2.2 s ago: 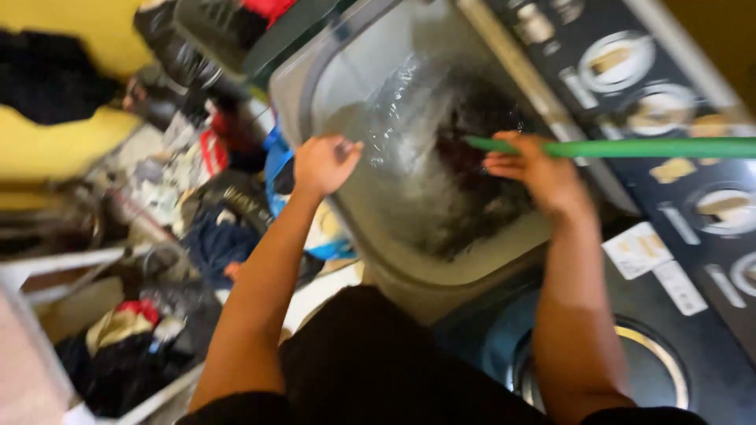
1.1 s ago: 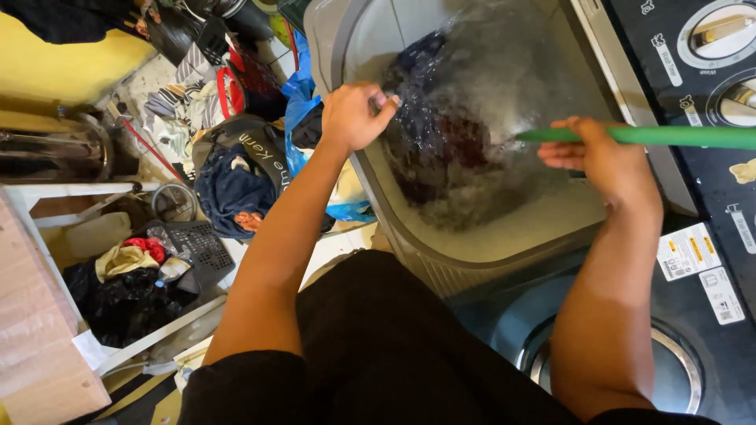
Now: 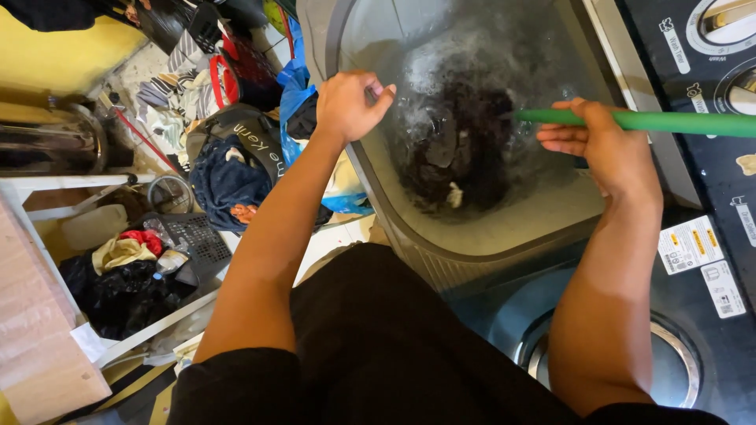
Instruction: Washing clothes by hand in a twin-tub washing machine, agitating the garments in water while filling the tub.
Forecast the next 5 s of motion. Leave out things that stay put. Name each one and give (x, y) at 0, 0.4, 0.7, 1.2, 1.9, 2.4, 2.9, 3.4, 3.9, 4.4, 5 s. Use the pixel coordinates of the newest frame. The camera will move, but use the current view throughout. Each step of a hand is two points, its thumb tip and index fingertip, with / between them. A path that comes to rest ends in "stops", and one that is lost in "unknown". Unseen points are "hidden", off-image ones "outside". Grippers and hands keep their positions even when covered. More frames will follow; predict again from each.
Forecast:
green water hose: (644, 120) (647, 121) (658, 122) (625, 121) (622, 111) (710, 115) outside outside outside outside outside
left hand: (391, 87)/(379, 100) (391, 87)/(379, 100) (389, 86)/(379, 96) (388, 87)/(373, 98) (387, 85)/(375, 96) (390, 85)/(378, 94) (383, 85)/(369, 88) (384, 84)/(369, 89) (387, 84)/(373, 87) (390, 89)/(376, 93) (388, 91)/(375, 95)
right hand: (583, 107)/(555, 109) (582, 104)/(554, 109) (583, 103)/(557, 105) (574, 102)/(551, 108) (564, 92)/(550, 103) (545, 113)/(544, 134) (533, 128)/(539, 114) (526, 147)/(533, 138) (527, 144)/(531, 164) (522, 149)/(530, 143) (522, 146)/(532, 142)

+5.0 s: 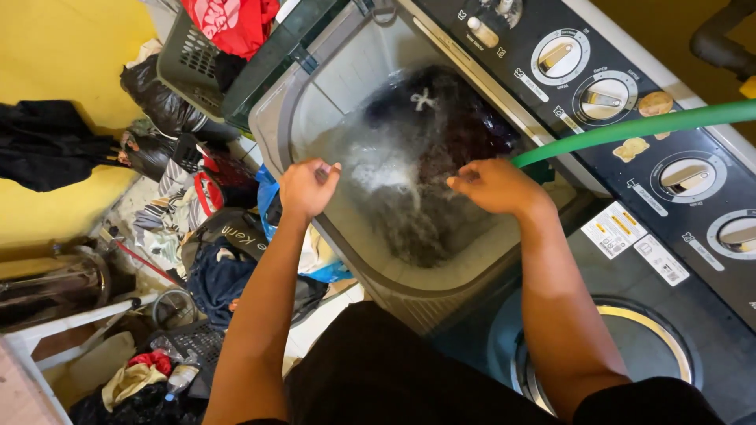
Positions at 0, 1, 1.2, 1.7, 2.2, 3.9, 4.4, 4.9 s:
green water hose: (638, 128) (578, 143) (575, 146) (573, 146) (575, 146) hidden hidden hidden

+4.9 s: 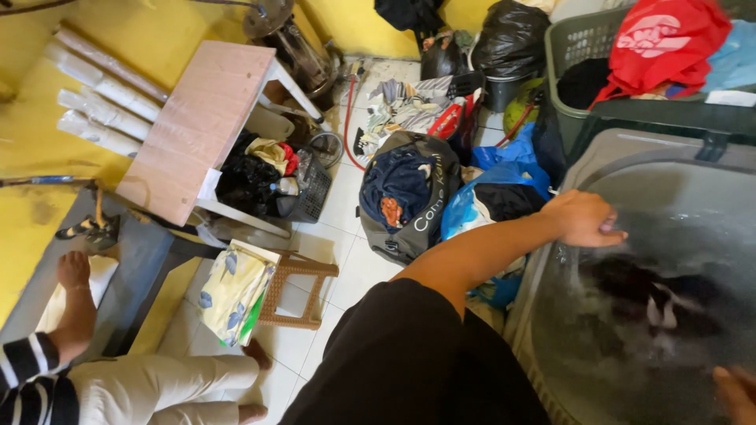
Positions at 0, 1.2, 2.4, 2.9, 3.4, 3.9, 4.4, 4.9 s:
left hand: (626, 236)/(598, 235) (614, 242)/(593, 235) (617, 237)/(595, 235) (617, 236)/(595, 235) (648, 258)/(642, 255) outside outside (599, 245)/(587, 237)
right hand: (717, 366)/(729, 369) (716, 378)/(724, 379) (725, 375)/(725, 372) (728, 374)/(726, 371) (727, 375)/(727, 369) (752, 380)/outside (709, 356)/(717, 349) (733, 381)/(736, 375)

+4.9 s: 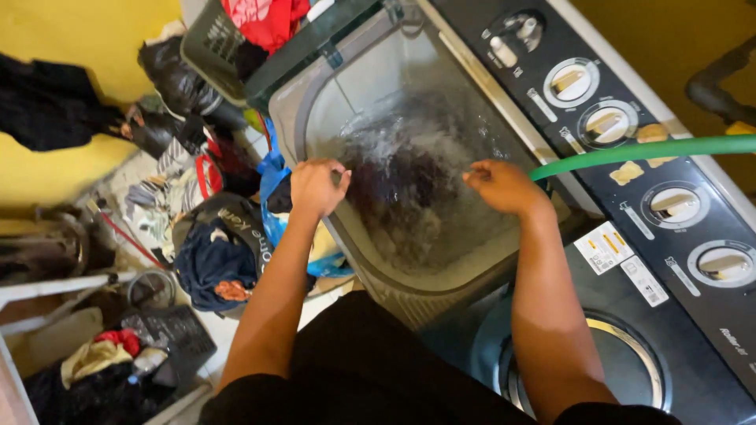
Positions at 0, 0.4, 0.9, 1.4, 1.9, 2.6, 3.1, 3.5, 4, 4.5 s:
green water hose: (644, 150) (612, 163) (607, 166) (620, 154) (636, 150) (636, 157) (619, 157) (613, 157) (616, 159) (620, 161)
dark navy garment: hidden (375, 137) (441, 142) (445, 184) (386, 132) (459, 171) stops
left hand: (350, 173)/(341, 174) (388, 166)/(380, 169) (458, 166)/(440, 150) (417, 180)/(427, 174) (381, 88)/(369, 54) (357, 184)/(350, 189) (355, 184)/(347, 191) (354, 183)/(348, 191) stops
right hand: (469, 180)/(473, 170) (467, 185)/(474, 178) (464, 174)/(468, 166) (475, 167)/(482, 162) (474, 175)/(478, 165) (469, 180)/(477, 173) (473, 176)/(483, 171) (474, 178)/(483, 171) (455, 191)/(466, 183) (464, 182)/(475, 175)

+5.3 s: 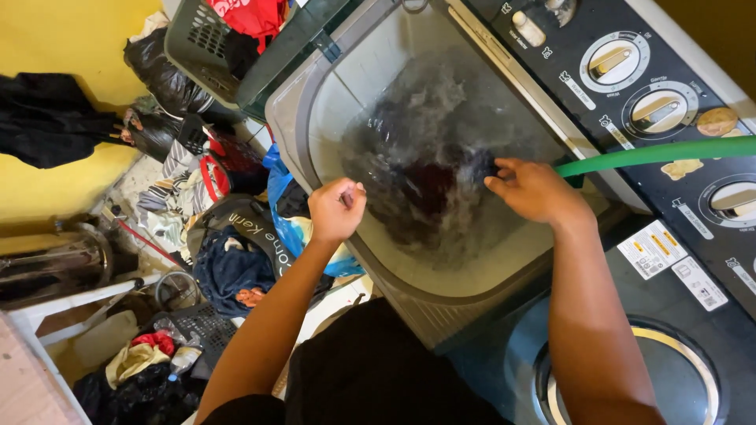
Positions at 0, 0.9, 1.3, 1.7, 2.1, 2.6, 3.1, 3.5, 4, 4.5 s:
green water hose: (656, 153) (649, 155) (641, 157) (638, 153) (640, 150) outside outside (739, 116) (704, 119) (564, 134)
right hand: (490, 183)/(500, 167) (488, 182)/(497, 168) (485, 184)/(495, 170) (484, 186)/(496, 171) (490, 183)/(500, 165) (484, 169)/(490, 146) (498, 169)/(491, 146) (481, 168)/(482, 147) (485, 159)/(488, 141) (474, 170)/(475, 159)

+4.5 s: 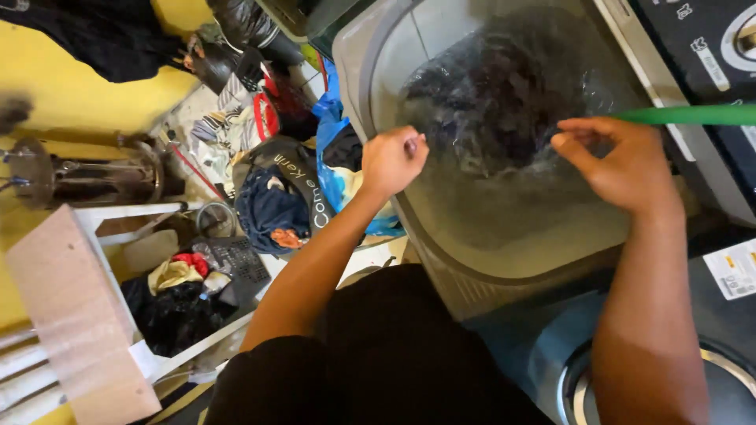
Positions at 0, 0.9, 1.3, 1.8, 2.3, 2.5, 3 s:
green water hose: (685, 114) outside (737, 124) (677, 124) (659, 121) (642, 112) (631, 107)
right hand: (558, 142)/(560, 130) (577, 136)/(575, 122) (570, 130)/(573, 121) (562, 133)/(564, 125) (563, 131)/(564, 123) (580, 124)/(575, 117) (600, 122)/(589, 115)

